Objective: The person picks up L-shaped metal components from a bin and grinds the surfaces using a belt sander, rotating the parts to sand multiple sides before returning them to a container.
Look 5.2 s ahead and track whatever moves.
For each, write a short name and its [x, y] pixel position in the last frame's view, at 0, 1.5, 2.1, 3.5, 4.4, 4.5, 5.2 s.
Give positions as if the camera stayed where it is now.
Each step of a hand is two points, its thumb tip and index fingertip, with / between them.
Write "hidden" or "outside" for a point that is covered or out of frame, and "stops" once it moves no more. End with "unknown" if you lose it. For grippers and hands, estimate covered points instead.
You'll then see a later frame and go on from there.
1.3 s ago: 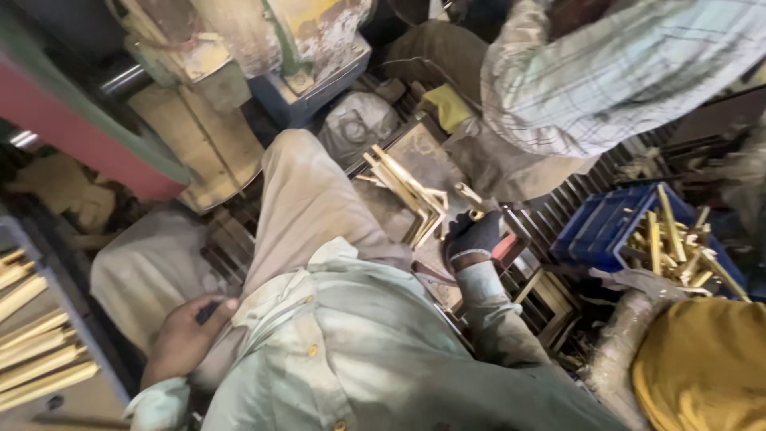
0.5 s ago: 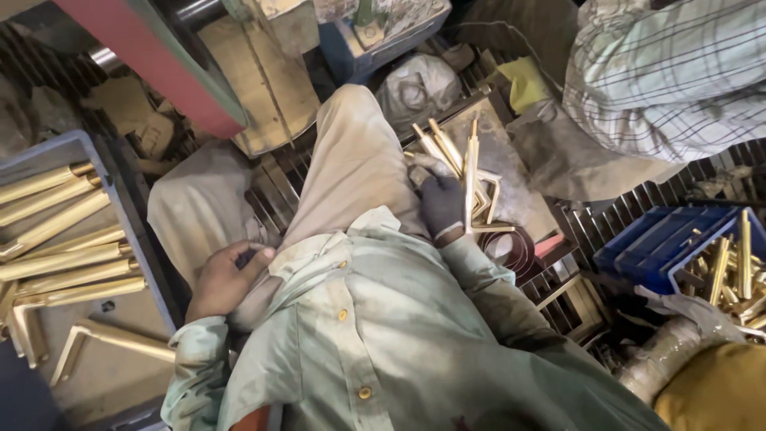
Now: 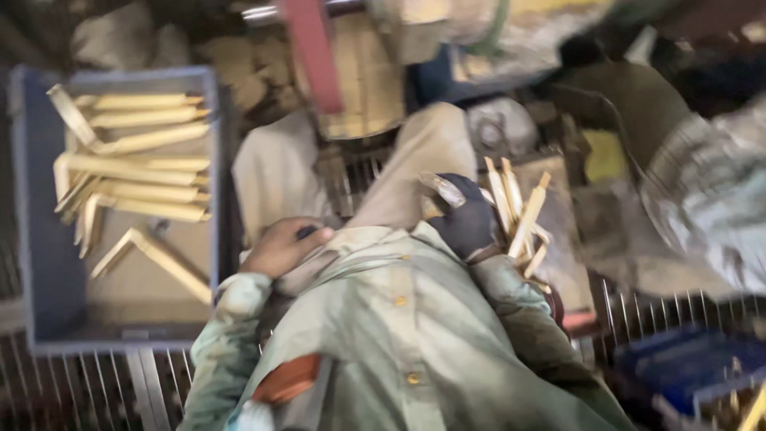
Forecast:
L-shaped brass handle: [126, 170] [126, 170] [112, 208] [188, 167] [376, 147] [375, 142] [382, 132]
left hand: [330, 235]/[324, 232] [341, 208]/[340, 202] [115, 206]/[110, 205] [157, 220]/[153, 192] [208, 178]/[203, 172] [220, 189]/[205, 179] [208, 162]/[207, 156]
right hand: [427, 216]/[425, 182] [387, 187]/[378, 167] [389, 193]/[378, 172] [389, 197]/[364, 183] [400, 148]/[407, 127] [402, 146]/[411, 124] [424, 138]/[429, 117]

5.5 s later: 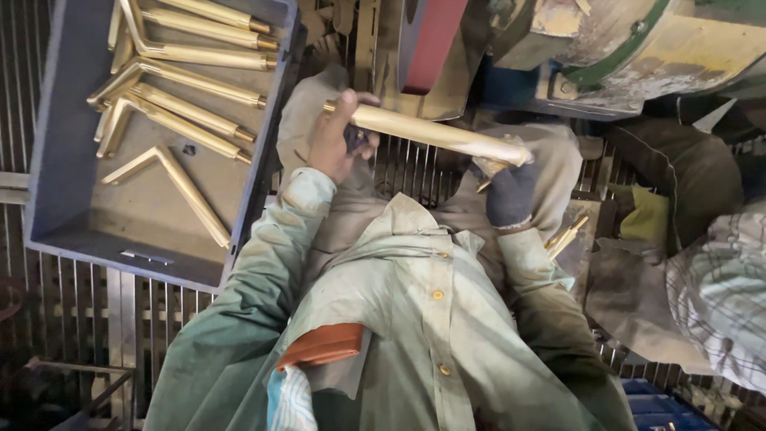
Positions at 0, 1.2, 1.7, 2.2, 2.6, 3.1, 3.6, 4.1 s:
L-shaped brass handle: [445, 135] [466, 130] [470, 124] [463, 115] [458, 114] [458, 117] [459, 121] [450, 118]
left hand: [345, 94]/[372, 104] [369, 95]/[386, 105] [382, 99]/[388, 103] [372, 95]/[382, 103] [372, 94]/[383, 106] [369, 97]/[382, 105] [370, 93]/[377, 101] [364, 97]/[374, 103]
right hand: [509, 159]/[525, 138] [510, 151]/[523, 129] [514, 145]/[522, 126] [506, 138]/[506, 120] [505, 121]/[499, 117] [496, 131]/[496, 116] [507, 141]/[515, 119] [505, 121]/[495, 121]

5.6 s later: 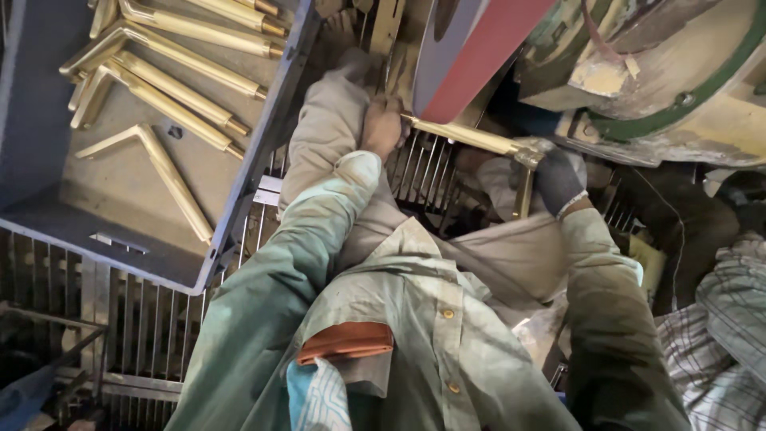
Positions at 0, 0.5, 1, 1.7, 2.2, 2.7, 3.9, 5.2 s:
L-shaped brass handle: [479, 139] [483, 132] [475, 138] [480, 136] [481, 133] [478, 138] [467, 138] [460, 133]
left hand: [396, 95]/[404, 105] [391, 89]/[398, 95] [391, 96]/[400, 105] [388, 88]/[395, 100] [383, 82]/[387, 98] [382, 92]/[392, 101] [371, 88]/[379, 104] [361, 83]/[367, 98]
right hand: [528, 149]/[520, 144] [526, 150]/[533, 132] [530, 150]/[520, 142] [527, 153]/[527, 140] [523, 156]/[537, 139] [536, 143]/[520, 140] [508, 158]/[512, 140] [499, 158]/[513, 136]

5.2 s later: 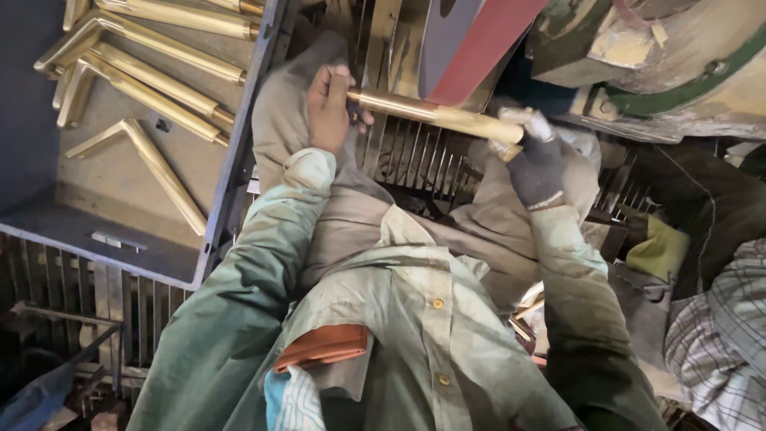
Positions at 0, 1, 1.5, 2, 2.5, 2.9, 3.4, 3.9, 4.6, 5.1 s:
L-shaped brass handle: [449, 117] [440, 116] [436, 115] [430, 115] [424, 114] [419, 112] [419, 113] [413, 105] [411, 109] [402, 107]
left hand: [341, 69]/[349, 85] [333, 71]/[342, 85] [321, 68]/[331, 83] [321, 70]/[330, 86] [311, 72]/[323, 86] [304, 69]/[317, 80] [302, 74]/[312, 79] [290, 69]/[310, 73] [289, 73]/[306, 78] [279, 71]/[297, 75]
right hand: [491, 143]/[505, 118] [484, 136]/[487, 120] [477, 138]/[484, 116] [473, 129]/[472, 117] [463, 131]/[459, 123] [466, 133]/[467, 113] [460, 120]/[455, 114] [457, 134]/[473, 108] [466, 121]/[465, 106] [450, 132]/[464, 109]

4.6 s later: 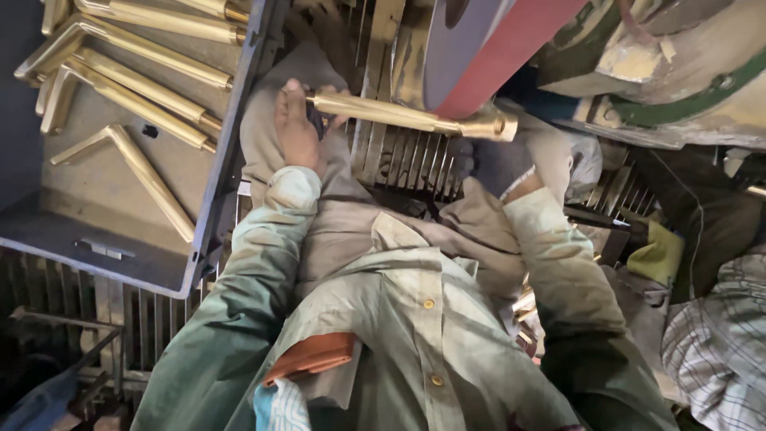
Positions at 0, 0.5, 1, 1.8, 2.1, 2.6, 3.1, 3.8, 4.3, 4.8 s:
L-shaped brass handle: [413, 119] [404, 117] [412, 118] [389, 117] [384, 112] [383, 111] [386, 109] [386, 105] [387, 114] [411, 133]
left hand: [290, 83]/[307, 88] [280, 81]/[299, 85] [285, 83]/[303, 88] [246, 88]/[272, 86] [244, 85]/[270, 82] [250, 79]/[278, 80] [260, 82]/[282, 83] [250, 75]/[275, 72] [264, 79]/[283, 81] [287, 82]/[315, 78]
right hand: [468, 130]/[467, 116] [452, 141]/[465, 119] [480, 118]/[470, 113] [419, 159]/[423, 152] [417, 154]/[426, 147] [415, 178]/[414, 163] [451, 136]/[436, 157] [419, 163]/[423, 149] [442, 160]/[425, 166] [438, 210]/[436, 194]

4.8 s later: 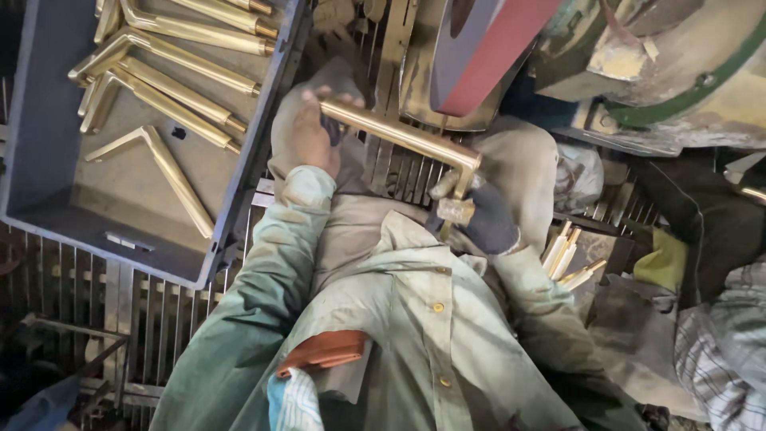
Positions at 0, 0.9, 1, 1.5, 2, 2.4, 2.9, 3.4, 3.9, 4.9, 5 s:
L-shaped brass handle: [416, 140] [439, 184] [441, 182] [452, 162] [450, 132] [456, 139] [442, 133] [443, 138] [449, 185] [436, 177] [435, 176]
left hand: [305, 96]/[330, 94] [446, 204]/[439, 181] [439, 205]/[432, 184] [424, 190]/[426, 174] [428, 155]/[431, 142] [424, 144]/[424, 152] [416, 165]/[417, 134] [419, 167]/[420, 152] [425, 154]/[428, 139] [411, 123]/[420, 126] [404, 121]/[420, 131]
right hand: [442, 208]/[441, 195] [419, 242]/[421, 199] [430, 230]/[436, 203] [482, 175]/[497, 158] [502, 141]/[525, 133] [477, 162]/[513, 158] [495, 159]/[528, 152] [486, 156]/[504, 144] [482, 243]/[477, 269] [451, 226]/[450, 246] [442, 225]/[447, 242]

